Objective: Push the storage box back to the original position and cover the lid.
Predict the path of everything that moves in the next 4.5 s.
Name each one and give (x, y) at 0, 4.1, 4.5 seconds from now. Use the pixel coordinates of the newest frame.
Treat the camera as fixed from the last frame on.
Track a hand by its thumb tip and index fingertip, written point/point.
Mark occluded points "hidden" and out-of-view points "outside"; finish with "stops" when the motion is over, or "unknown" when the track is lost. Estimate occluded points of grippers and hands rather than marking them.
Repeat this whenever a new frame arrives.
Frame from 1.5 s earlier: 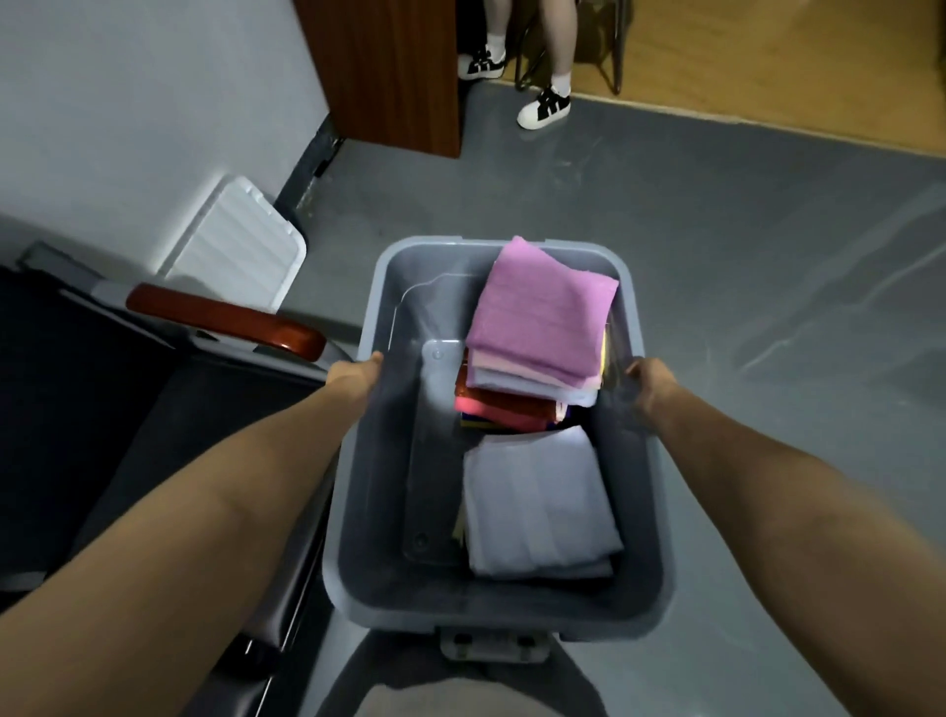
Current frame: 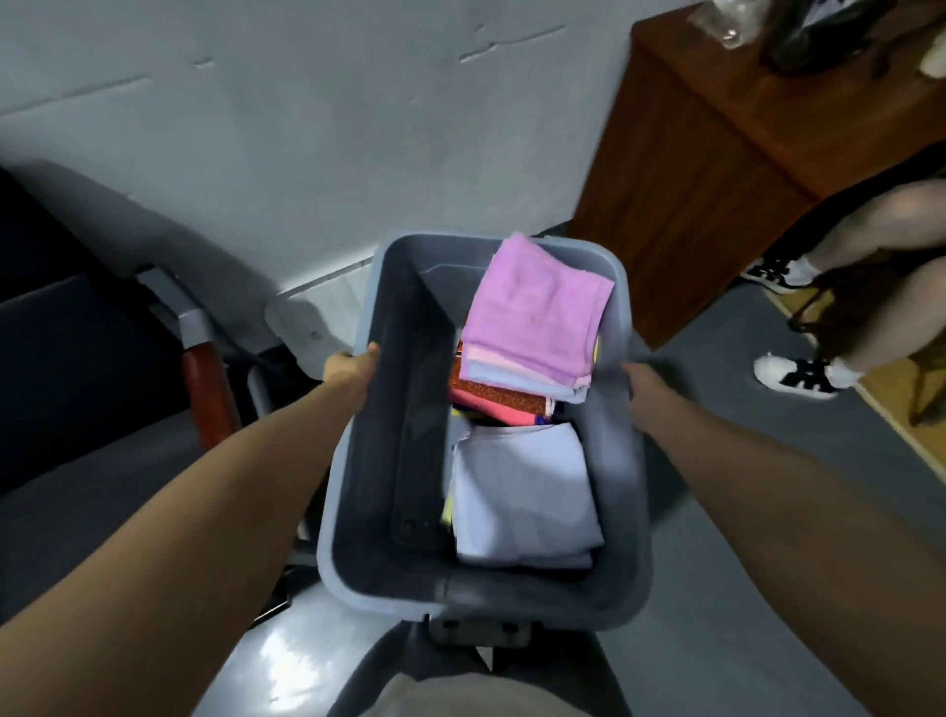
gray storage box with folded towels: (488, 429) (395, 375) (395, 375)
white plastic box lid: (325, 315) (325, 315) (330, 269)
left hand: (378, 342)/(366, 360) (341, 315)/(332, 306) (325, 296)/(316, 273)
right hand: (619, 365)/(601, 377) (399, 328)/(411, 320) (358, 282)/(357, 259)

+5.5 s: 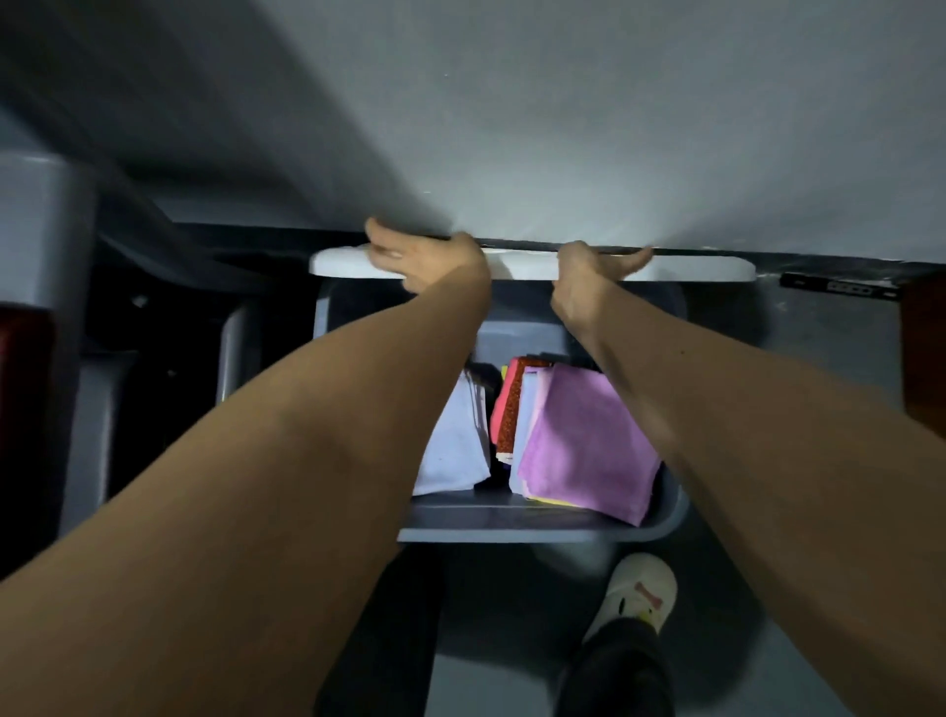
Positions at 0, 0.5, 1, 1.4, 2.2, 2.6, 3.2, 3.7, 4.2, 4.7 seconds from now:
white plastic box lid: (529, 265) (534, 281) (538, 296) (512, 344) (520, 383) (517, 383) (509, 387) (510, 387) (514, 387) (493, 378)

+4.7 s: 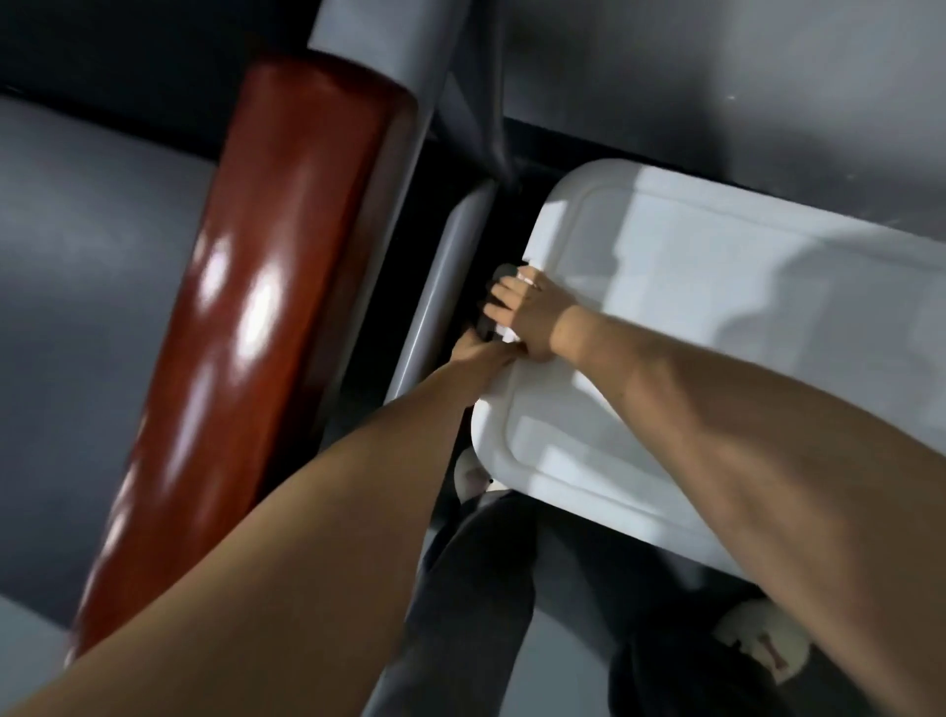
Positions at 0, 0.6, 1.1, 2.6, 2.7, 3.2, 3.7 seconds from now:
white plastic box lid: (724, 362) (749, 374) (753, 378) (761, 351) (767, 357) (755, 363) (746, 366)
left hand: (528, 348)/(486, 332) (520, 343)/(499, 343) (516, 349)/(500, 340) outside outside outside (898, 469)/outside
right hand: (514, 338)/(483, 296) (532, 319)/(494, 298) (533, 350)/(509, 324) (934, 494)/outside (940, 493)/outside outside outside

